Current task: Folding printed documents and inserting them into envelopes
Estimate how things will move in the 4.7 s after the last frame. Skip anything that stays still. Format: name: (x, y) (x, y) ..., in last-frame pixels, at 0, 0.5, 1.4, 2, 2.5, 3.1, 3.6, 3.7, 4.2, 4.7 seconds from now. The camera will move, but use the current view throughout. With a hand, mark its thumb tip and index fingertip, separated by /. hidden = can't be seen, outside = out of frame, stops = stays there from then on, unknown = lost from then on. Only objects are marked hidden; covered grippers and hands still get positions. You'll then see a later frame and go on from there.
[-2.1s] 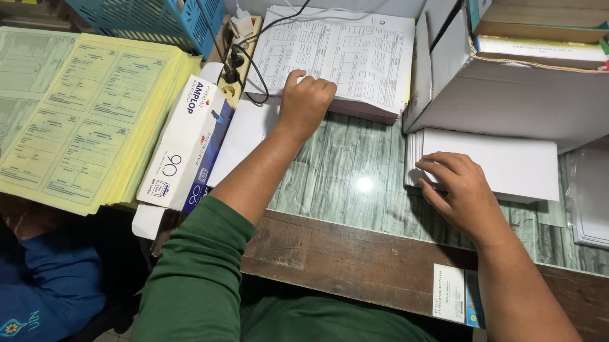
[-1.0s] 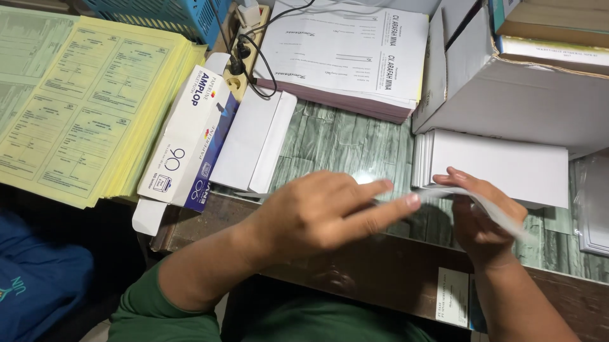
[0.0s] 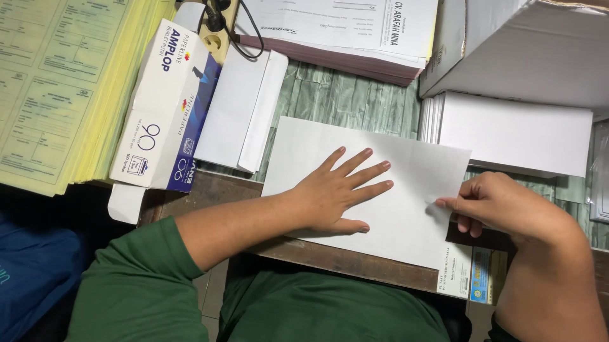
white printed form sheet: (366, 192) (353, 211) (357, 215) (357, 215) (357, 215) (357, 215) (350, 206) stops
white envelope with patterned flap: (515, 133) (515, 133) (516, 131) (506, 131) stops
left hand: (367, 229)/(391, 183) (359, 252)/(387, 205) (462, 121)/(418, 110) (494, 93)/(469, 94) (438, 162)/(435, 74) (400, 213)/(407, 123) (354, 217)/(364, 152) (353, 216)/(366, 152) (349, 205)/(357, 136) (347, 205)/(355, 142)
right hand: (436, 203)/(460, 228) (463, 157)/(470, 160) (603, 122)/(606, 126) (578, 128)/(572, 125) (572, 129)/(592, 122) (566, 128)/(602, 118) (417, 188)/(409, 176) (411, 189)/(404, 174) (415, 186)/(410, 159) (411, 194)/(408, 159)

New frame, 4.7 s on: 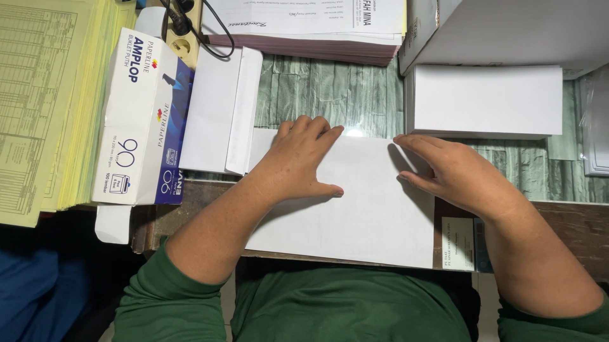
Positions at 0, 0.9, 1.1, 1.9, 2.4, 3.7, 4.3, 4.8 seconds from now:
white printed form sheet: (342, 198) (340, 205) (339, 208) (340, 207) (341, 203) (314, 200) stops
left hand: (341, 196)/(339, 130) (345, 185)/(344, 134) (344, 179)/(344, 134) (342, 184)/(342, 137) (342, 181)/(342, 143) (337, 168)/(338, 132) (343, 193)/(345, 139) (342, 191)/(346, 138)
right hand: (403, 175)/(395, 141) (415, 162)/(414, 149) (408, 165)/(405, 154) (417, 184)/(422, 159) (426, 183)/(432, 156) (381, 214)/(372, 182) (381, 213)/(374, 181) (384, 233)/(377, 180)

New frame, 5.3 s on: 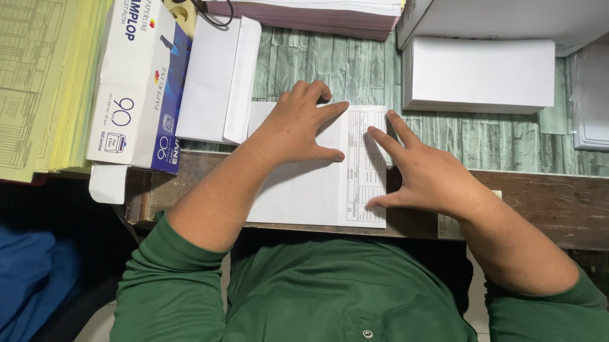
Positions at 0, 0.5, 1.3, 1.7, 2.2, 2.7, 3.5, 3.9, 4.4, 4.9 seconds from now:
white printed form sheet: (318, 164) (317, 161) (409, 105) (367, 106) (359, 137) (346, 147) (338, 148) stops
left hand: (340, 160)/(346, 107) (340, 153)/(343, 89) (313, 86)/(300, 30) (225, 65)/(263, 32) (337, 155)/(346, 103) (337, 168)/(343, 111) (337, 166)/(342, 101) (342, 190)/(340, 102) (349, 192)/(339, 99) (348, 154)/(329, 92)
right hand: (368, 210)/(371, 129) (379, 155)/(398, 84) (484, 95)/(497, 88) (423, 140)/(420, 136) (422, 139)/(409, 141) (400, 150)/(388, 150) (362, 177)/(357, 147) (363, 180)/(361, 121) (354, 197)/(349, 120) (353, 201)/(346, 124)

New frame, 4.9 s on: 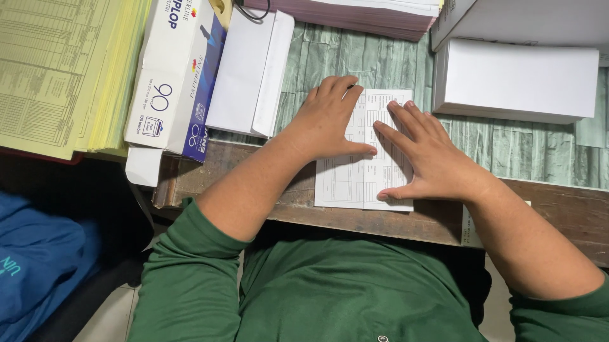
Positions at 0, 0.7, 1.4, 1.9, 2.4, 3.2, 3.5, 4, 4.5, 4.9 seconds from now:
white printed form sheet: (365, 149) (364, 160) (369, 168) (379, 147) (444, 126) (365, 140) (360, 135) (359, 135) (379, 135) (381, 135)
left hand: (374, 153)/(359, 91) (365, 146)/(353, 96) (362, 117)/(358, 109) (373, 94)/(366, 88) (329, 66)/(349, 28) (344, 112)/(320, 29) (350, 105)/(319, 22) (340, 67)/(336, 84) (360, 82)/(359, 56) (368, 136)/(381, 100)
right hand: (377, 202)/(374, 124) (379, 210)/(370, 135) (388, 162)/(390, 97) (406, 142)/(439, 73) (468, 132)/(480, 110) (404, 159)/(392, 140) (393, 167)/(383, 140) (391, 168)/(381, 140) (391, 164)/(382, 139) (405, 151)/(396, 133)

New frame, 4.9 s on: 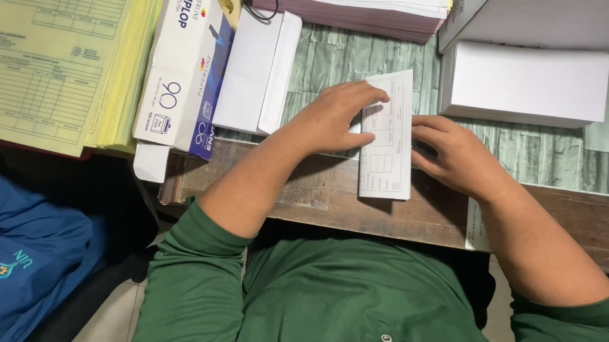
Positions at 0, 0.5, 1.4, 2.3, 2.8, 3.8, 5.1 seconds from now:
white printed form sheet: (386, 136) (385, 141) (390, 142) (392, 168) stops
white envelope with patterned flap: (529, 81) (529, 81) (529, 81) (575, 58) (479, 78) (420, 97) (414, 100)
left hand: (373, 137)/(388, 102) (372, 164)/(383, 73) (367, 200)/(391, 98) (394, 111)/(406, 97) (411, 151)/(421, 85) (366, 78)/(363, 48) (367, 72)/(364, 63)
right hand: (410, 152)/(402, 134) (386, 162)/(383, 134) (460, 117)/(469, 89) (593, 76)/(592, 77) (510, 89)/(486, 76) (471, 120)/(471, 94) (454, 121)/(459, 96)

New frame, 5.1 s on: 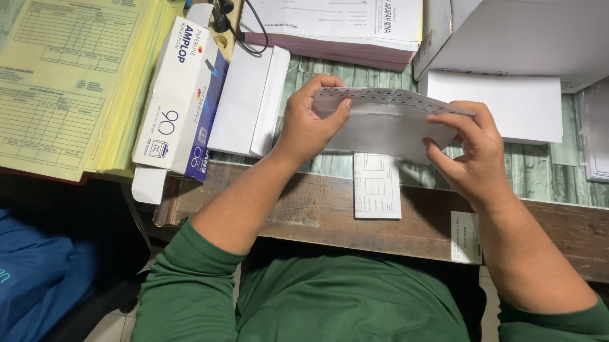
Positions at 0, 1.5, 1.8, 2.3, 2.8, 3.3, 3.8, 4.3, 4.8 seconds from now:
white envelope with patterned flap: (390, 123) (390, 121) (387, 130) (381, 146) (366, 127) (379, 83) (373, 88) (378, 87) (379, 90)
left hand: (347, 100)/(344, 92) (346, 101)/(336, 68) (338, 114)/(337, 69) (335, 126)/(336, 74) (347, 121)/(311, 65) (377, 134)/(324, 47) (380, 143)/(317, 44) (371, 140)/(317, 45) (360, 138)/(314, 42)
right hand: (428, 141)/(431, 119) (426, 140)/(427, 115) (429, 137)/(429, 118) (411, 159)/(403, 112) (386, 141)/(398, 145) (375, 124)/(366, 109) (374, 127)/(361, 119) (373, 129)/(373, 125) (384, 119)/(388, 112)

